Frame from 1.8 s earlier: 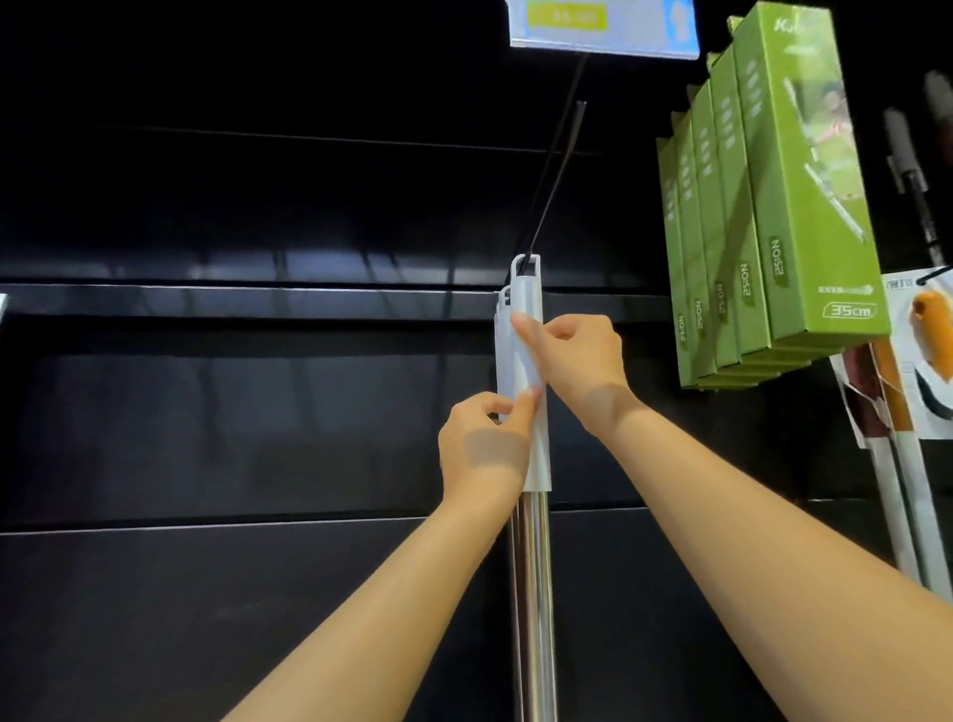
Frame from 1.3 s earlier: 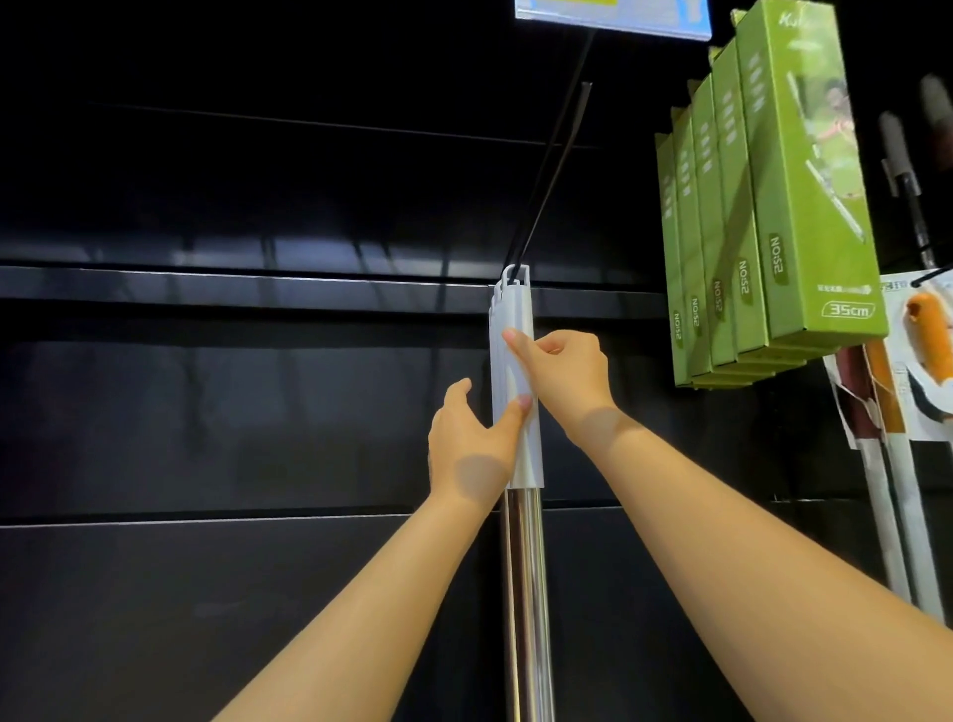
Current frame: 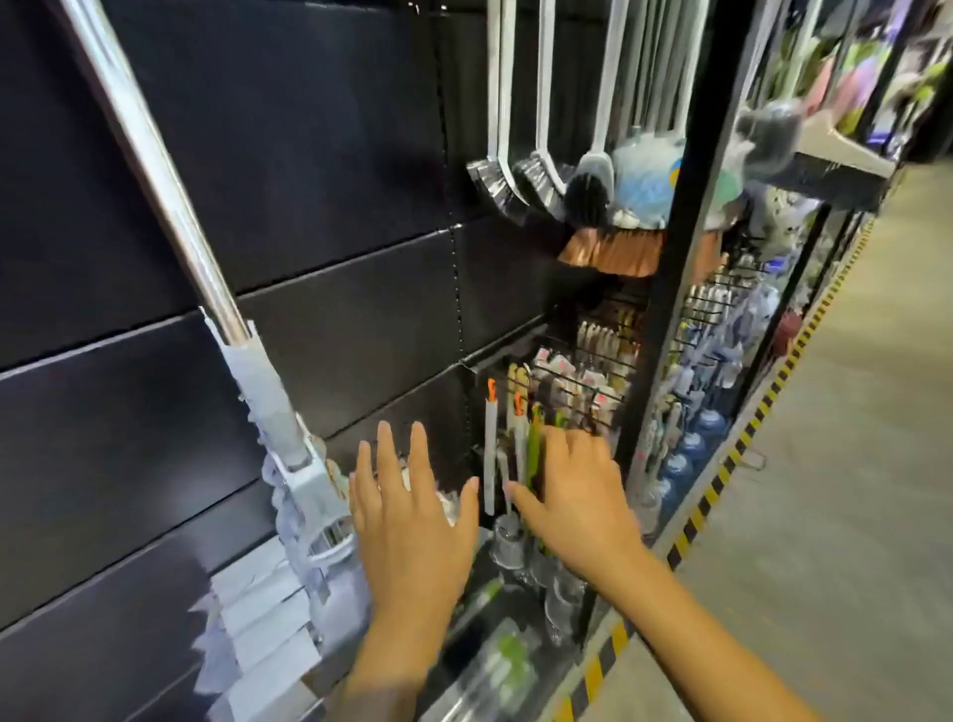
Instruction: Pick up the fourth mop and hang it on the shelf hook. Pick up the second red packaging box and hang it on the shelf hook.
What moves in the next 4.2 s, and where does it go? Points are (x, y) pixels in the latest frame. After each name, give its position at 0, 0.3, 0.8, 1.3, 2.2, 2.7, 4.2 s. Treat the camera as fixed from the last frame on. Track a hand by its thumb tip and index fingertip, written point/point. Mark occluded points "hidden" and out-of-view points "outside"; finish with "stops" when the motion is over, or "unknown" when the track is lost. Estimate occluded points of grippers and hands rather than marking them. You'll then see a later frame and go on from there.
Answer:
left hand: (471, 478)/(417, 430) outside/(574, 642) outside unknown
right hand: (502, 475)/(542, 426) outside/(701, 688) outside unknown

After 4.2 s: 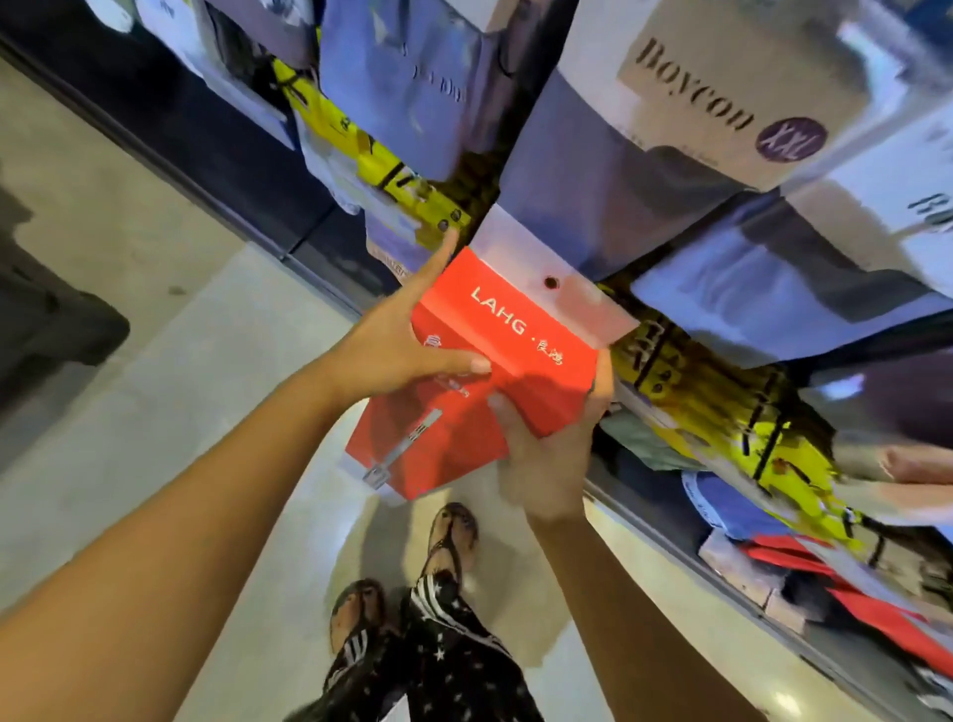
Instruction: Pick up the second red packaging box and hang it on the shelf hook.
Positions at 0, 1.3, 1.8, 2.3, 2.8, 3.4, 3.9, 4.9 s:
long red LAHG packaging box: (469, 380) outside hidden hidden hidden hidden hidden hidden

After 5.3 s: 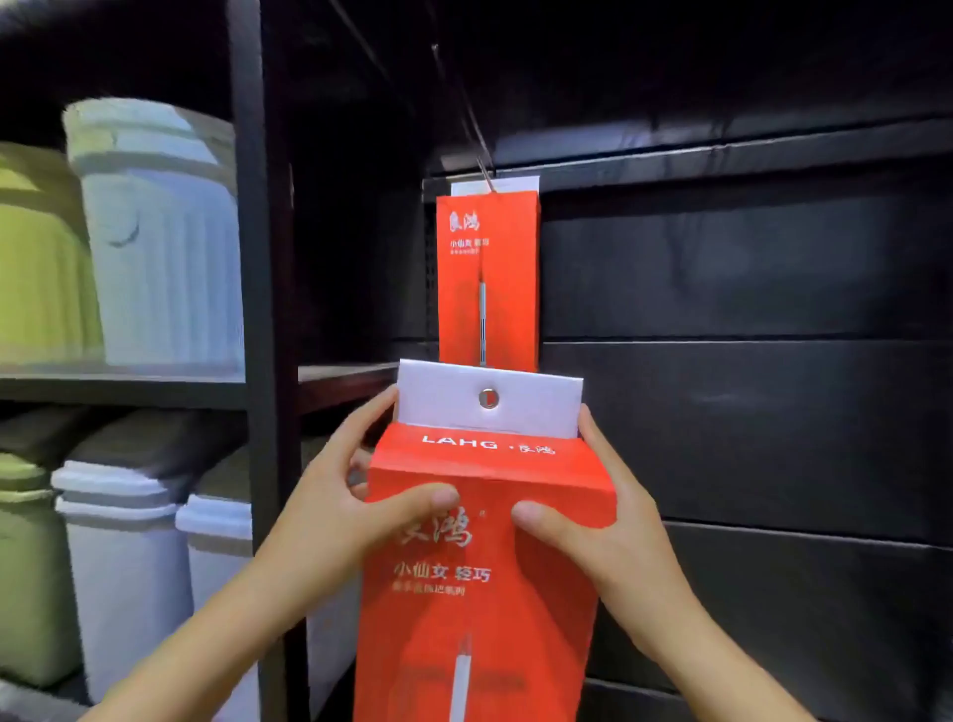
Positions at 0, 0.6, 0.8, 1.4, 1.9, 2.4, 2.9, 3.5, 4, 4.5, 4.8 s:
long red LAHG packaging box: (476, 581) (472, 312) (470, 286) (444, 226) (443, 225) (435, 203) (442, 172) (436, 162) (471, 238) (487, 282) (475, 292)
left hand: (447, 508)/(408, 381) (447, 165)/(367, 94) (448, 137)/(369, 73) (406, 79)/outside (400, 76)/outside (400, 62)/outside (412, 60)/outside (412, 38)/outside (445, 118)/(379, 92) (463, 194)/(461, 199) (453, 195)/(448, 200)
right hand: (510, 520)/(543, 404) (488, 185)/(493, 146) (482, 154)/(489, 121) (460, 97)/(465, 60) (456, 88)/(461, 51) (452, 63)/(467, 27) (455, 61)/(474, 13) (453, 55)/(456, 64) (476, 125)/(482, 115) (491, 171)/(513, 175) (489, 192)/(522, 189)

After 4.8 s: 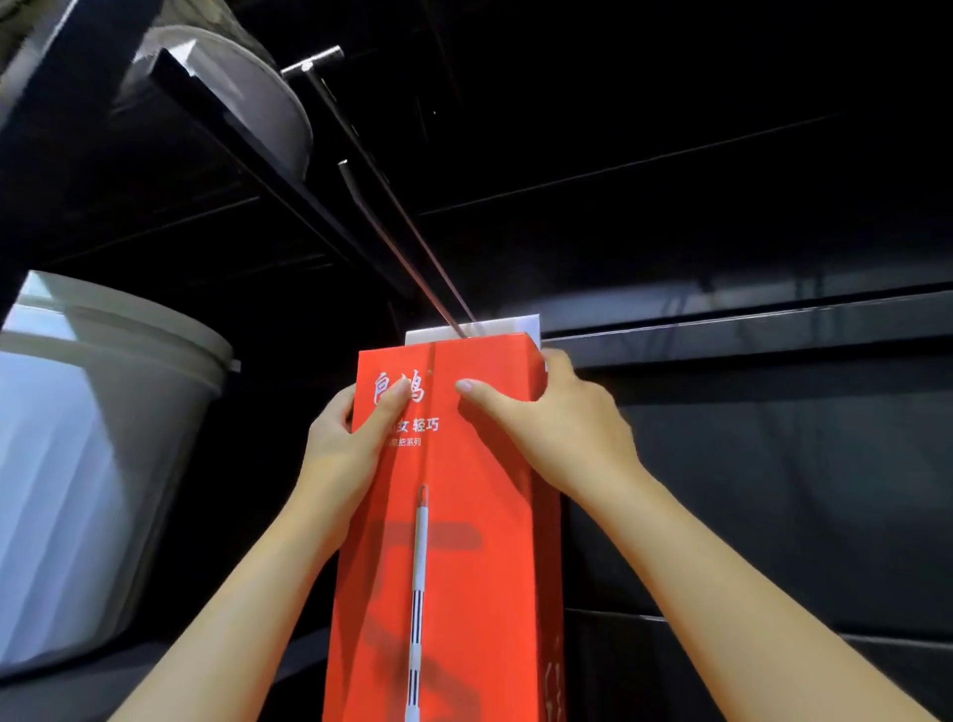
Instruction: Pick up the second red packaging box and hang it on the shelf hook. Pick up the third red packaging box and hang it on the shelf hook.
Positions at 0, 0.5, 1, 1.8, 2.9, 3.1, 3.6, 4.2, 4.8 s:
long red LAHG packaging box: (439, 543) (442, 586) outside outside hidden hidden hidden hidden hidden
left hand: (408, 380)/(408, 386) (414, 381)/(393, 382) (434, 640)/(358, 508) unknown
right hand: (457, 376)/(523, 368) (474, 382)/(511, 400) (585, 714)/(726, 666) unknown

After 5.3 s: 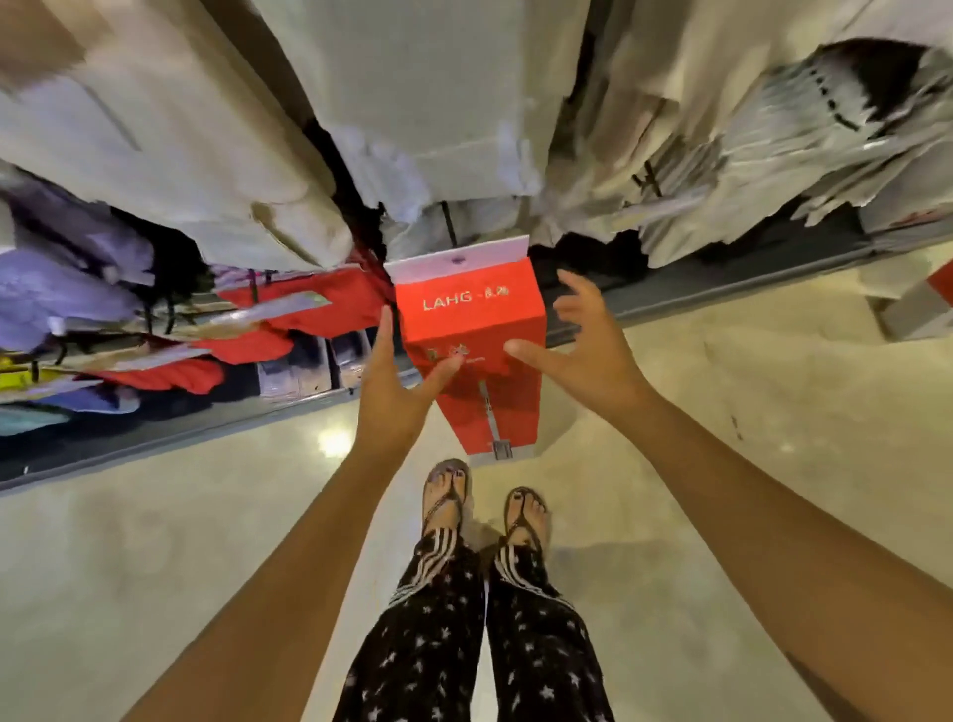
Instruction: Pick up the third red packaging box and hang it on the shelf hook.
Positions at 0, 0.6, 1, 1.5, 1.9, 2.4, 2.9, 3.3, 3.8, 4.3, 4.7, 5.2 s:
long red LAHG packaging box: (479, 357) (487, 340) (506, 409) (652, 475) (745, 703) outside outside outside outside outside hidden hidden
left hand: (459, 356)/(394, 300) (464, 344)/(385, 276) (474, 402)/(367, 249) unknown
right hand: (507, 346)/(558, 276) (487, 329)/(536, 256) (525, 389)/(617, 265) unknown

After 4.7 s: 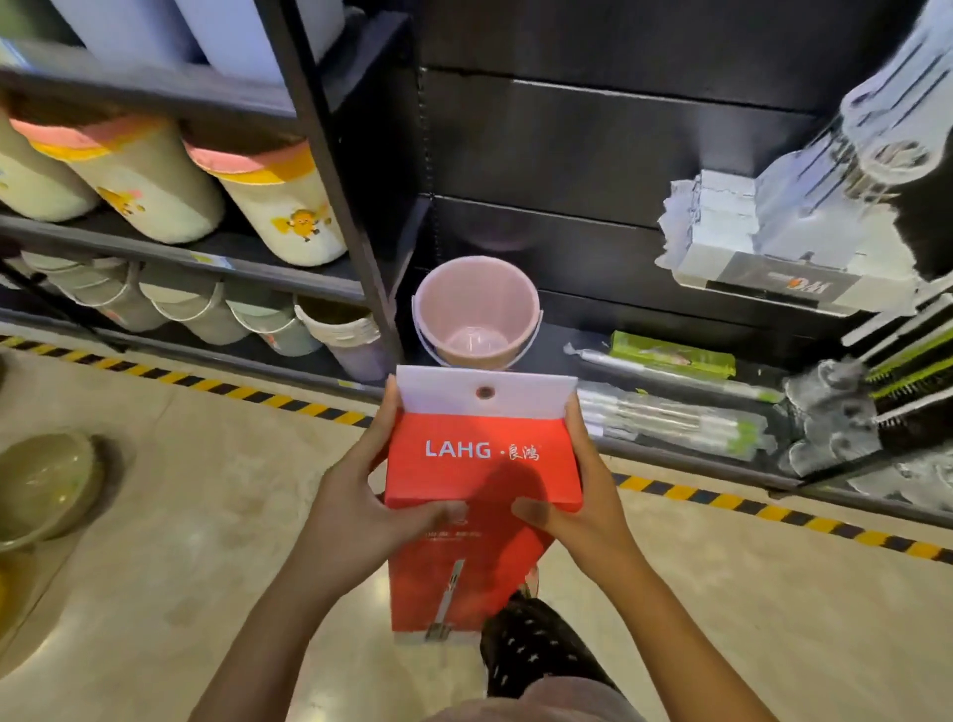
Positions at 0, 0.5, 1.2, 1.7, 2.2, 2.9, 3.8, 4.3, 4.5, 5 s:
long red LAHG packaging box: (476, 506) (506, 111) outside hidden hidden hidden outside outside outside outside
left hand: (473, 510)/(388, 371) (487, 96)/outside unknown
right hand: (510, 504)/(567, 384) (533, 68)/outside unknown

